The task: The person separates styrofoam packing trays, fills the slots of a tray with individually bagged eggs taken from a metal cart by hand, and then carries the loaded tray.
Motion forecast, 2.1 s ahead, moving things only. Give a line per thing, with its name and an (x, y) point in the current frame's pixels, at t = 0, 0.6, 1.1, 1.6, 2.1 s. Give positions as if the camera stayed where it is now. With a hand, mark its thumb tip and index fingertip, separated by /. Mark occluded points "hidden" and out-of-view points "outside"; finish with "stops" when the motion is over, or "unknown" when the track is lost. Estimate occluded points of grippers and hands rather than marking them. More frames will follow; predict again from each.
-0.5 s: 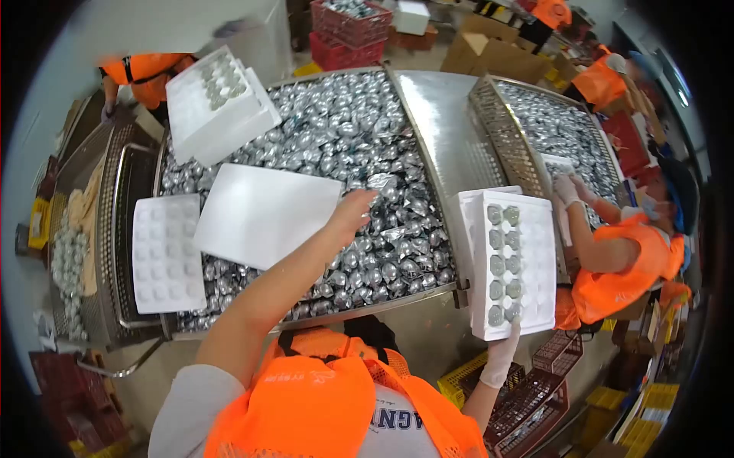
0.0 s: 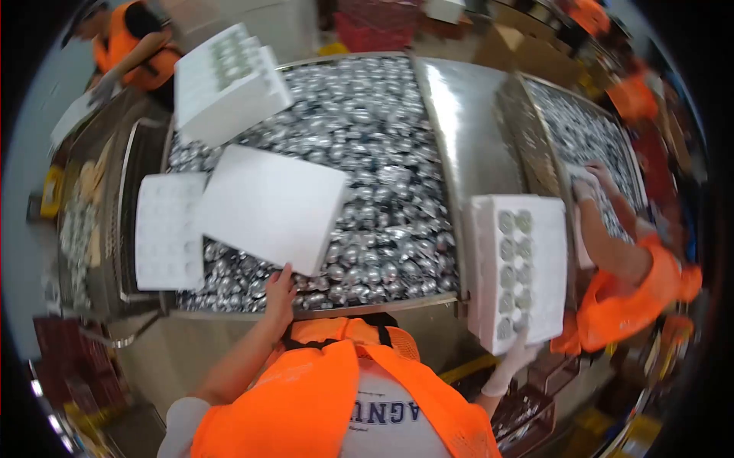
flat white styrofoam lid: (273, 208) (161, 201) (149, 201) (156, 174) (156, 174)
stack of styrofoam trays with green eggs: (227, 82) (227, 82) (227, 82) (228, 83) (236, 121)
left hand: (288, 266)/(291, 266) (174, 266)/(152, 265) (134, 191)/(119, 182) (171, 99)/(197, 100) (173, 131)/(193, 128)
right hand: (528, 326)/(535, 326) (436, 208)/(445, 189) (292, 102)/(301, 105) (265, 52)/(258, 63) (274, 100)/(263, 108)

